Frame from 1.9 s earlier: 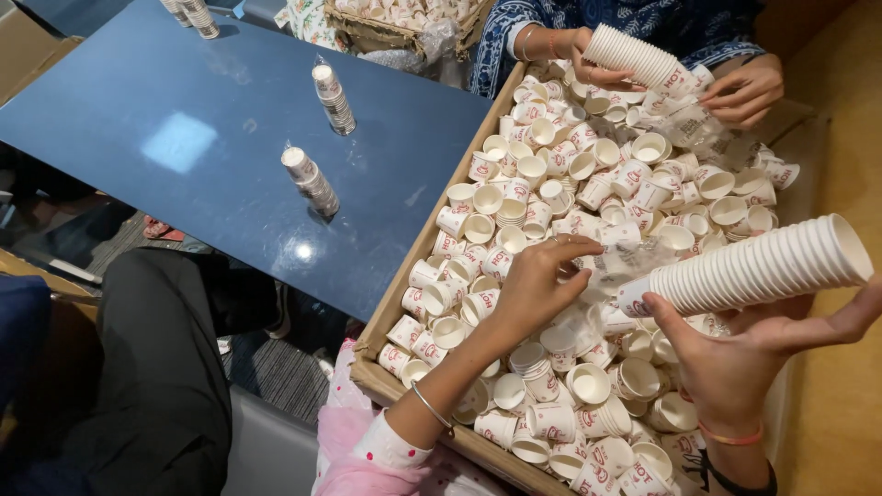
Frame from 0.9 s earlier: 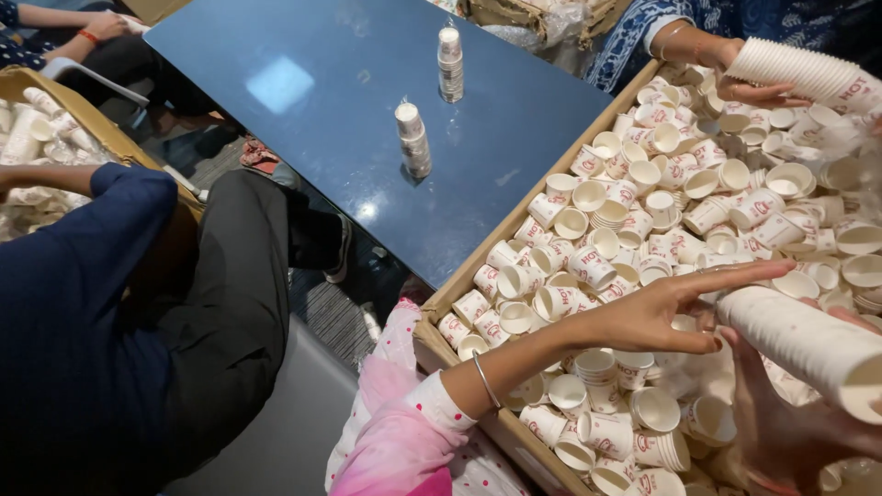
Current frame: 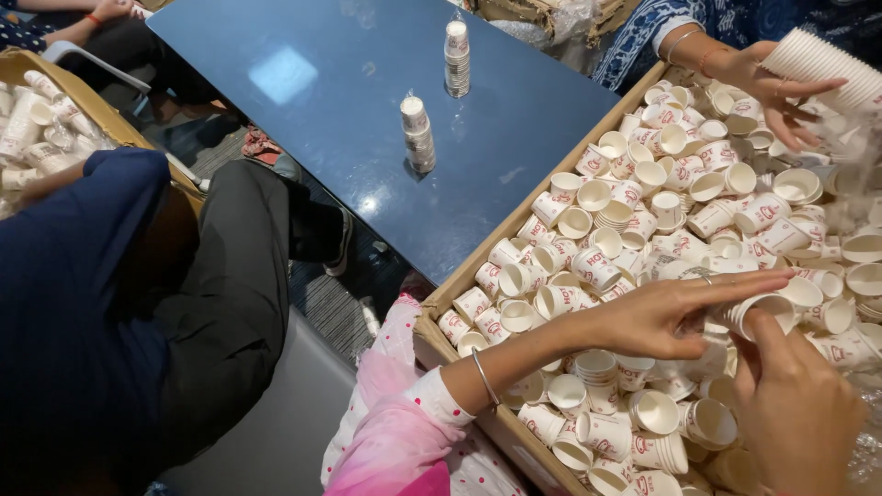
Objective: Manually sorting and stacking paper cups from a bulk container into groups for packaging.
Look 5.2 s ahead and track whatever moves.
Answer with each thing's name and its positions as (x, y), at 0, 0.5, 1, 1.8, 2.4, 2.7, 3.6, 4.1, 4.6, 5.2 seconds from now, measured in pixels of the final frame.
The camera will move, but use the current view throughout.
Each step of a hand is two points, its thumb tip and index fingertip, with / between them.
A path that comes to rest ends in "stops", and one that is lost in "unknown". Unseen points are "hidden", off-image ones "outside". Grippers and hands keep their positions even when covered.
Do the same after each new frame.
stack of white paper cups: (751, 311) (740, 291) (699, 296) (697, 332) (676, 362) (663, 371) (413, 166) (404, 183) (405, 164) (431, 167)
clear plastic sleeve: (696, 282) (706, 281) (697, 281) (706, 332) (671, 365) (658, 375) (413, 164) (404, 183) (405, 164) (431, 167)
left hand: (692, 354)/(776, 276) (692, 332)/(761, 246) (675, 356)/(789, 325) (712, 349)/(727, 326) (716, 386)/(728, 344) (719, 382)/(747, 326) (389, 203)/(427, 195) (429, 211)/(400, 195) (431, 202)/(392, 186) (645, 279)/(640, 232)
right hand: (739, 344)/(752, 323) (747, 349)/(739, 303) (709, 362)/(730, 370) (726, 329)/(773, 304) (739, 338)/(747, 325) (740, 352)/(718, 342) (850, 356)/(855, 339) (861, 365)/(853, 340) (781, 327)/(805, 300) (804, 354)/(857, 329)

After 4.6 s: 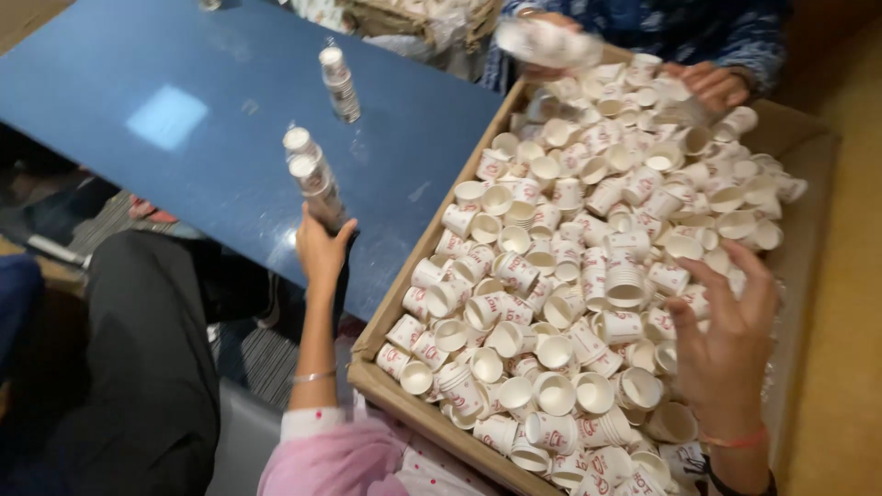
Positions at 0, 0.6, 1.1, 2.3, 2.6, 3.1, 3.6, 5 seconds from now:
stack of white paper cups: (317, 190) (335, 190) stops
clear plastic sleeve: (317, 190) (335, 190) stops
stack of white paper cups: hidden hidden hidden (584, 226) (593, 223) (610, 218) (646, 280) (588, 236)
left hand: (353, 224)/(308, 215) (563, 268)/(551, 224) (652, 235)/(639, 180) outside/(404, 481) (665, 254)/(703, 198) (605, 244)/(597, 212) (632, 287)/(627, 253) (605, 236)/(604, 211)
right hand: (676, 294)/(692, 264) (705, 305)/(741, 275) (666, 291)/(678, 251) (621, 296)/(628, 266) (653, 285)/(651, 266) (719, 260)/(697, 250) (735, 267)/(725, 252) (601, 307)/(601, 305)

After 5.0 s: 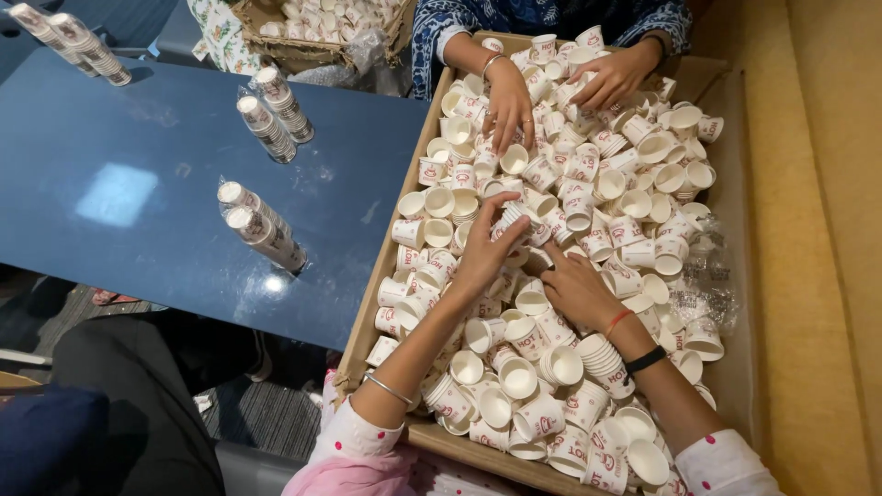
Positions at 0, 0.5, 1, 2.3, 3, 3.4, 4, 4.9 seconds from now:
stack of white paper cups: (513, 225) (508, 222) (577, 242) (521, 235) (561, 247) (533, 278) (556, 253) (790, 232)
left hand: (525, 221)/(520, 198) (517, 217)/(514, 198) (549, 271)/(545, 228) (522, 229)/(523, 210) (555, 268)/(556, 226) (537, 237)/(563, 209) (539, 205)/(584, 201) (656, 287)/(671, 272)
right hand: (549, 288)/(549, 286) (569, 272)/(555, 252) (639, 228)/(615, 214) (612, 368)/(600, 339) (600, 256)/(592, 252) (557, 277)/(559, 222) (537, 297)/(588, 200) (721, 243)/(881, 161)

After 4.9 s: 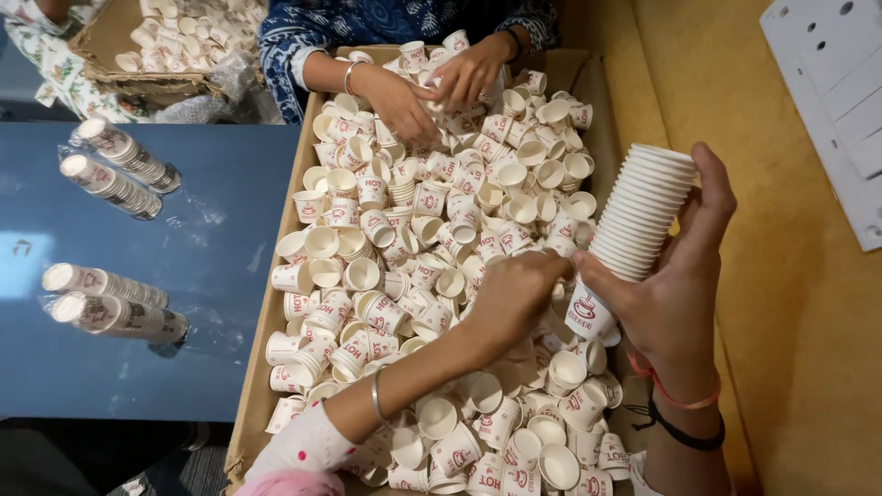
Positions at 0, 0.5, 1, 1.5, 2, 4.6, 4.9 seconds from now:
stack of white paper cups: (631, 237) (554, 243) (559, 272) (446, 284) (437, 322) (157, 323) (139, 331)
clear plastic sleeve: (565, 282) (403, 265) (432, 295) (406, 294) (414, 329) (155, 324) (139, 331)
left hand: (547, 294)/(558, 277) (413, 256)/(421, 243) (462, 313)/(464, 279) (436, 310)/(433, 243) (448, 329)/(450, 271) (206, 334)/(156, 347) (192, 356)/(77, 372)
right hand: (577, 255)/(689, 161) (506, 261)/(615, 179) (502, 268)/(665, 275) (438, 303)/(453, 278) (459, 306)/(442, 285) (472, 292)/(467, 278) (420, 356)/(410, 316)

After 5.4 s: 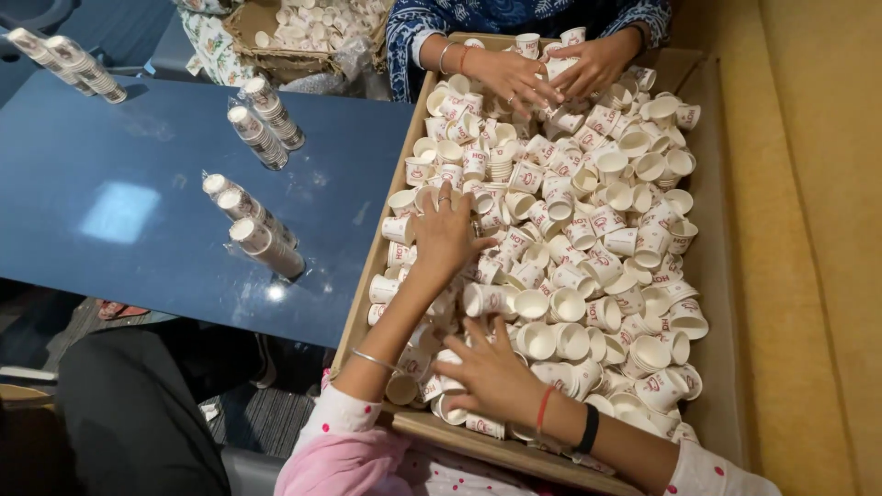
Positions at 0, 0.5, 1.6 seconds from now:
left hand: (492, 241)/(468, 196) (491, 241)/(478, 210) (502, 230)/(493, 219)
right hand: (451, 415)/(436, 373) (543, 322)/(528, 294) (627, 223)/(620, 217)

